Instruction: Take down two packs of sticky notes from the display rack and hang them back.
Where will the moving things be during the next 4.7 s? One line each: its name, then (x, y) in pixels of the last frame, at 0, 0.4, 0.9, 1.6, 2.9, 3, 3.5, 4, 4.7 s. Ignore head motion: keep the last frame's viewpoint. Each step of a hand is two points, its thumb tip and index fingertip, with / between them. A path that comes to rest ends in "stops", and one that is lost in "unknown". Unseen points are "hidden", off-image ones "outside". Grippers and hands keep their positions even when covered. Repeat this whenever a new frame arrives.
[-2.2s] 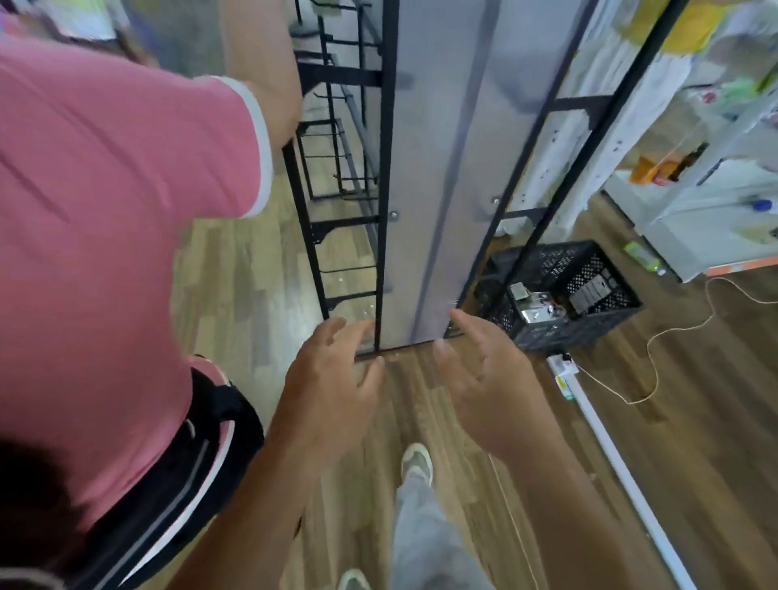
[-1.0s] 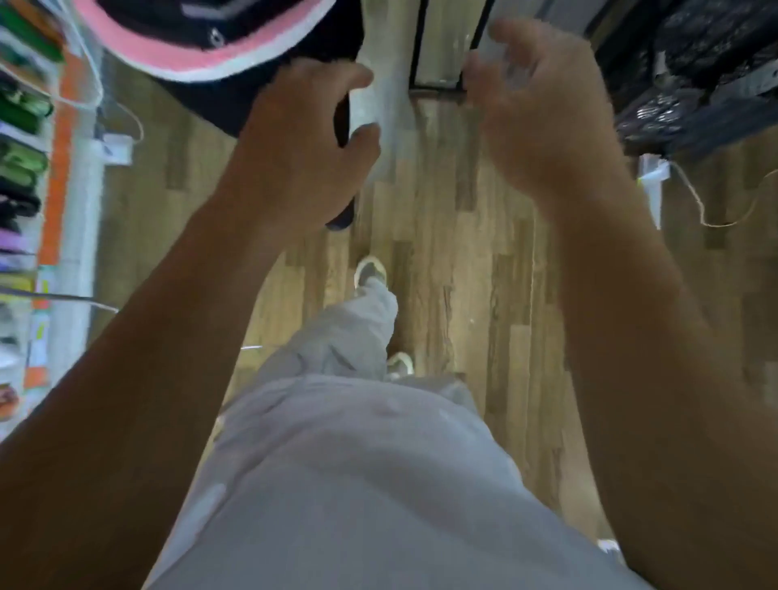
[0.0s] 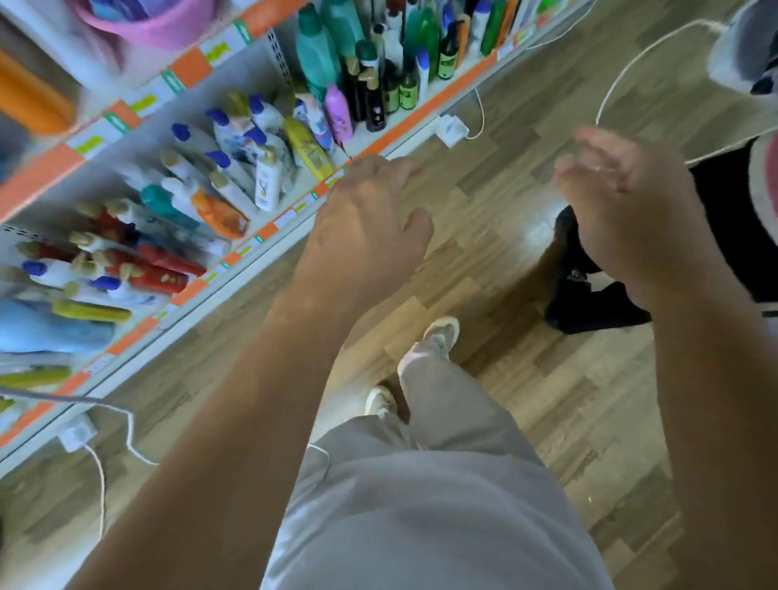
left hand: (420, 204)/(413, 159) outside outside outside outside outside outside outside outside
right hand: (562, 157)/(571, 121) outside outside outside outside outside outside outside outside

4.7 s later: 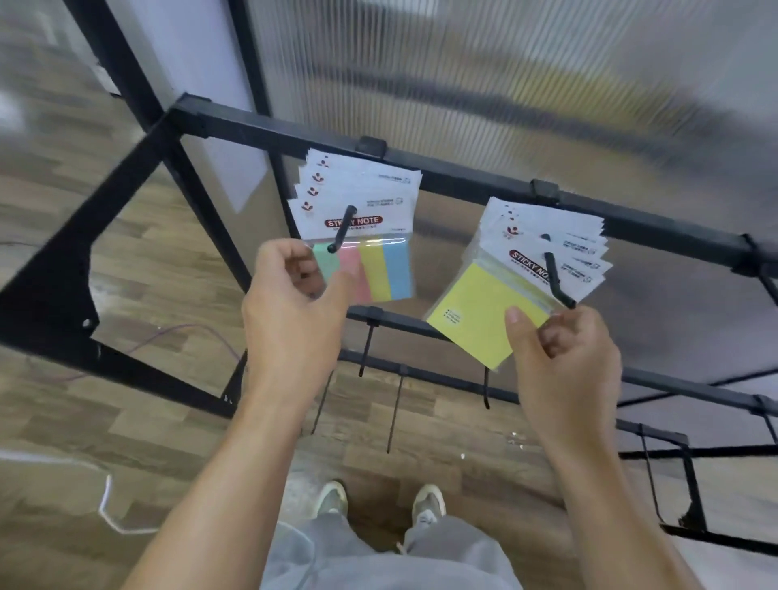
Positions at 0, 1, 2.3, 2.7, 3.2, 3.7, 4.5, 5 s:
green-pink-yellow-blue striped sticky note pack: (361, 249) (435, 351) hidden outside hidden hidden hidden hidden
yellow sticky note pack: (508, 298) (589, 414) hidden hidden hidden hidden hidden hidden
left hand: (355, 250)/(320, 246) (439, 357)/(454, 332) unknown
right hand: (513, 305)/(533, 324) (629, 434)/(624, 449) unknown

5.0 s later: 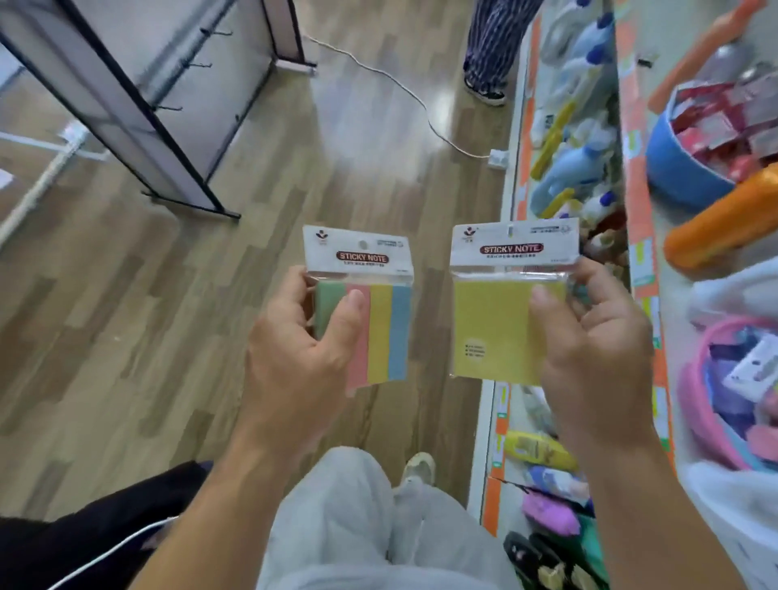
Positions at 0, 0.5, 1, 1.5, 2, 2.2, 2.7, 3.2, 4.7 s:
green-pink-yellow-blue striped sticky note pack: (360, 307) (197, 4) outside outside outside outside outside outside hidden
yellow sticky note pack: (511, 302) (318, 1) outside outside outside outside outside outside hidden
left hand: (366, 288)/(364, 268) outside outside outside outside outside outside outside outside
right hand: (531, 287)/(525, 261) outside outside outside outside outside outside outside outside

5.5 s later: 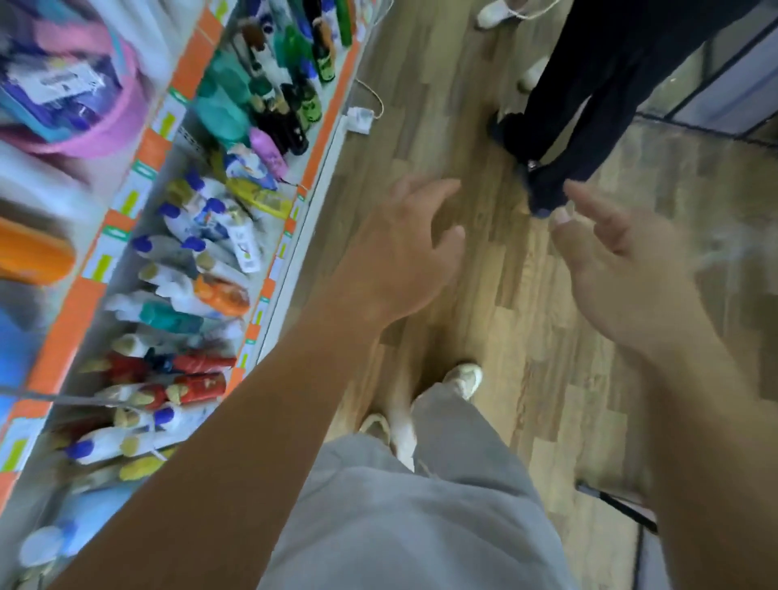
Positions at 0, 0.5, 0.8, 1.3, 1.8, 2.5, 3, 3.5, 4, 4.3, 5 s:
left hand: (460, 225)/(459, 174) outside outside outside outside outside outside outside outside outside outside
right hand: (562, 207)/(567, 169) outside outside outside outside outside outside outside outside outside outside

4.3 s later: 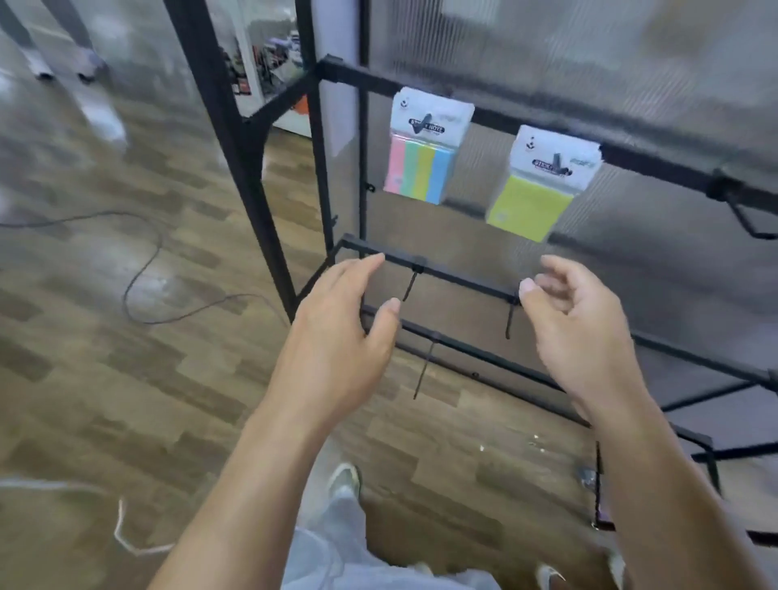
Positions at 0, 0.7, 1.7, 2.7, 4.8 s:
yellow sticky note pack: (540, 189) (540, 189) (546, 215) hidden hidden
left hand: (392, 295)/(382, 245) (419, 161)/(410, 140) (409, 141)/(428, 114) unknown
right hand: (524, 278)/(539, 250) (546, 214)/(568, 195) (573, 183)/(571, 177) unknown

